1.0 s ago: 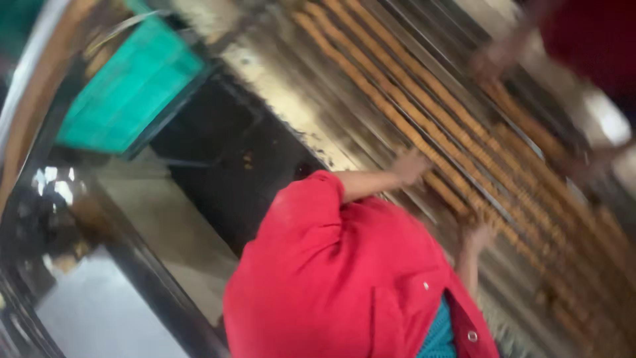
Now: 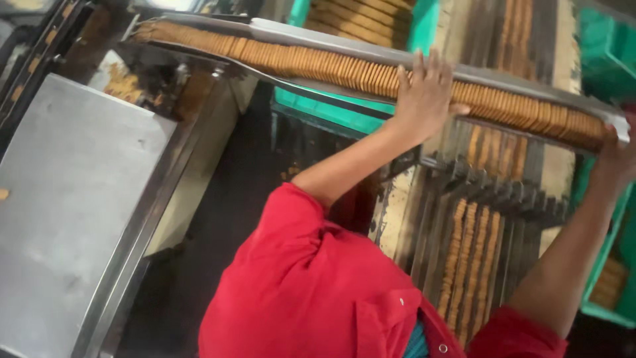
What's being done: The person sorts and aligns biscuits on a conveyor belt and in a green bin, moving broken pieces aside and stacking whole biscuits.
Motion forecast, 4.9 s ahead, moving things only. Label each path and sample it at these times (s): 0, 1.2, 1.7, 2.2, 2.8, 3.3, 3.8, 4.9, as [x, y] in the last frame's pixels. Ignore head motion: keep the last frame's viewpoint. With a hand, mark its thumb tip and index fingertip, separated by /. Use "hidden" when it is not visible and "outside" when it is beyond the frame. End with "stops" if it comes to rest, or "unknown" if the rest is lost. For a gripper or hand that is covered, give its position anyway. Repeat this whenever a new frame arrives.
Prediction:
row of stacked biscuits: [517, 112] [433, 91] [429, 90] [420, 86] [317, 37] stops
left hand: [468, 111]/[447, 60] [100, 56]/[89, 41] unknown
right hand: [605, 132]/[619, 117] [536, 112]/[553, 105] [509, 114]/[530, 94] [509, 104]/[532, 92] [486, 232]/[498, 225] outside outside outside

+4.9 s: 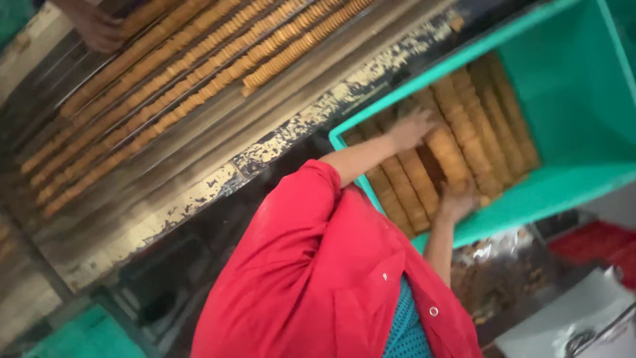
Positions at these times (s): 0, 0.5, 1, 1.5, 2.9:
row of stacked biscuits: [449, 157] [249, 81] outside outside hidden
left hand: [423, 143]/[442, 126] [227, 124]/[192, 100] outside outside [253, 106]/[235, 93]
right hand: [447, 182]/[480, 175] [329, 76]/[318, 50] outside outside [318, 7]/outside

